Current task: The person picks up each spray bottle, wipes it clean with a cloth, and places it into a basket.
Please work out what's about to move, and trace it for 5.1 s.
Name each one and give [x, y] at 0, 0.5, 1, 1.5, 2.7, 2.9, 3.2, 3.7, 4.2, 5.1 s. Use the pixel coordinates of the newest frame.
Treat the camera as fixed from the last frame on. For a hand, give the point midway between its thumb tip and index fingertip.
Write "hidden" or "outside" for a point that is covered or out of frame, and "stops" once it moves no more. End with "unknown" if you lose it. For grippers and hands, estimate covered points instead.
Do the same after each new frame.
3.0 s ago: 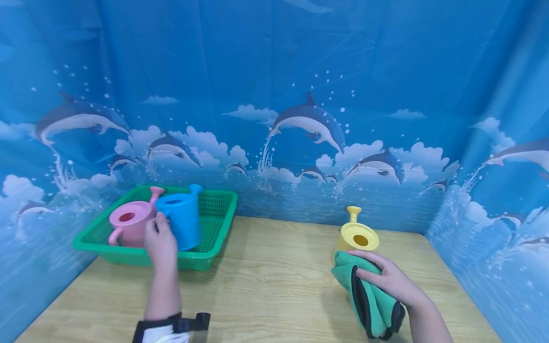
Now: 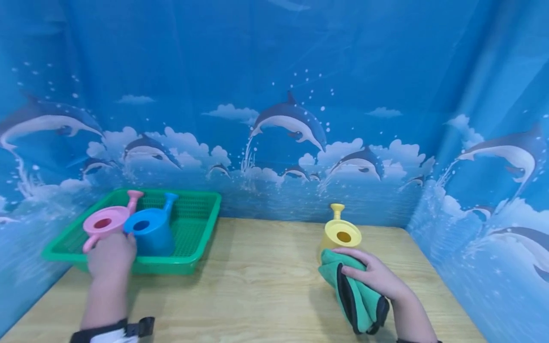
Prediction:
green cloth with black trim: [355, 292] [363, 288] [378, 281] [385, 280] [389, 279] [389, 279] [388, 278] [389, 278] [388, 278] [383, 279]
right hand: [335, 257] [343, 254] [364, 246] [373, 244] [378, 242] [378, 242] [377, 242] [377, 242] [378, 243] [371, 243]

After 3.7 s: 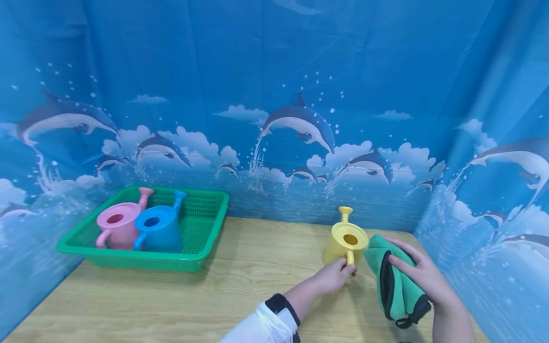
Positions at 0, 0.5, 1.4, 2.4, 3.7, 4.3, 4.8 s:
yellow watering can: [346, 245] [345, 244] [341, 248] [317, 256] [303, 256] [295, 248] [293, 246]
green cloth with black trim: [396, 282] [395, 282] [390, 283] [375, 278] [328, 269] [315, 277] [310, 286]
left hand: [354, 268] [348, 258] [336, 242] [301, 240] [304, 254] [289, 243] [278, 237]
right hand: [385, 245] [385, 246] [378, 246] [363, 243] [316, 260] [300, 272] [295, 292]

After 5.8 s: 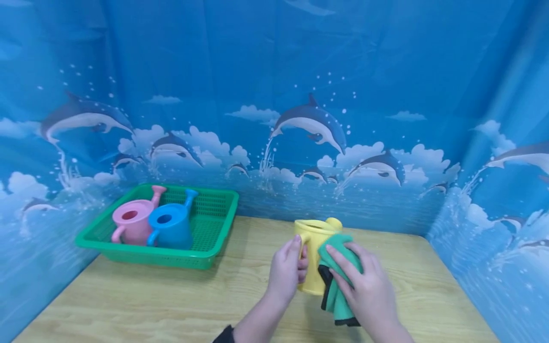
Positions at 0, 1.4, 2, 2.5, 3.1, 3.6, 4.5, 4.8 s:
yellow watering can: [316, 254] [320, 255] [299, 236] [316, 246] [317, 246] [309, 240] [324, 252] [328, 259]
green cloth with black trim: [340, 278] [350, 277] [341, 302] [356, 288] [358, 287] [363, 302] [371, 293] [373, 285]
left hand: [302, 245] [303, 247] [276, 232] [289, 238] [286, 238] [274, 233] [287, 243] [293, 246]
right hand: [327, 259] [344, 252] [318, 276] [344, 259] [348, 254] [339, 272] [361, 254] [371, 245]

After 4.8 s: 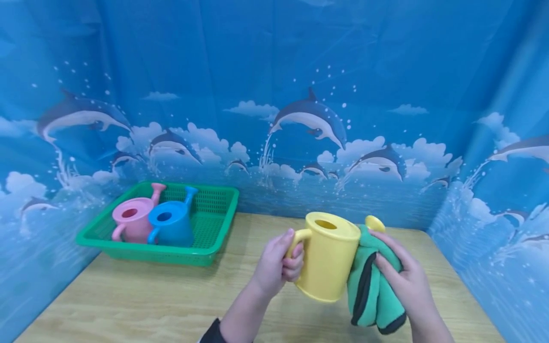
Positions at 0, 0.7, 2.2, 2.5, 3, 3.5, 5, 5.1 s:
yellow watering can: [328, 256] [316, 242] [336, 257] [337, 257] [319, 242] [323, 244] [315, 241] [313, 241]
green cloth with black trim: [374, 282] [358, 287] [380, 273] [381, 269] [363, 286] [367, 283] [367, 291] [367, 293]
left hand: [293, 244] [277, 235] [295, 248] [294, 249] [274, 237] [276, 239] [267, 237] [265, 236]
right hand: [372, 242] [350, 251] [376, 237] [381, 235] [354, 247] [359, 244] [353, 256] [351, 259]

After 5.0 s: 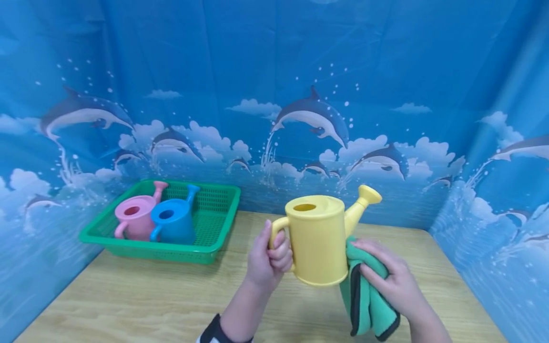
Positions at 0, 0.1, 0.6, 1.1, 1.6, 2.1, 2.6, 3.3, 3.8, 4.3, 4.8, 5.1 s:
yellow watering can: [317, 239] [315, 239] [310, 231] [307, 226] [305, 226] [304, 227] [302, 228] [300, 235] [302, 242] [308, 246] stops
green cloth with black trim: [369, 290] [368, 291] [376, 300] [382, 295] [385, 292] [387, 291] [389, 290] [390, 288] [391, 287] [382, 280] [359, 270] [356, 273]
left hand: [269, 235] [267, 234] [267, 236] [272, 239] [282, 241] [288, 247] [292, 252] [300, 259] [305, 266] [313, 273] [316, 274] [323, 280]
right hand: [355, 255] [353, 258] [349, 270] [356, 262] [360, 259] [362, 257] [364, 256] [367, 255] [367, 254] [365, 247] [327, 243] [323, 251]

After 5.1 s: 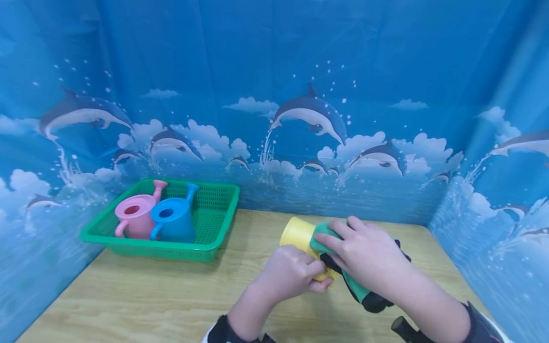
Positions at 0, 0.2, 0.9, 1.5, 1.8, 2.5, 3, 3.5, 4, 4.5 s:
yellow watering can: [304, 244] [304, 243] [291, 242] [330, 287] [316, 265] [313, 256] [318, 262] [321, 267] [320, 265] [313, 262]
green cloth with black trim: [353, 270] [357, 272] [332, 261] [329, 259] [338, 264] [368, 268] [344, 254] [332, 248] [357, 255] [381, 258]
left hand: [321, 276] [321, 274] [325, 282] [324, 283] [321, 281] [319, 280] [320, 286] [319, 289] [314, 290] [311, 289]
right hand: [320, 248] [324, 253] [298, 243] [292, 240] [304, 244] [329, 247] [308, 235] [295, 230] [315, 237] [335, 239]

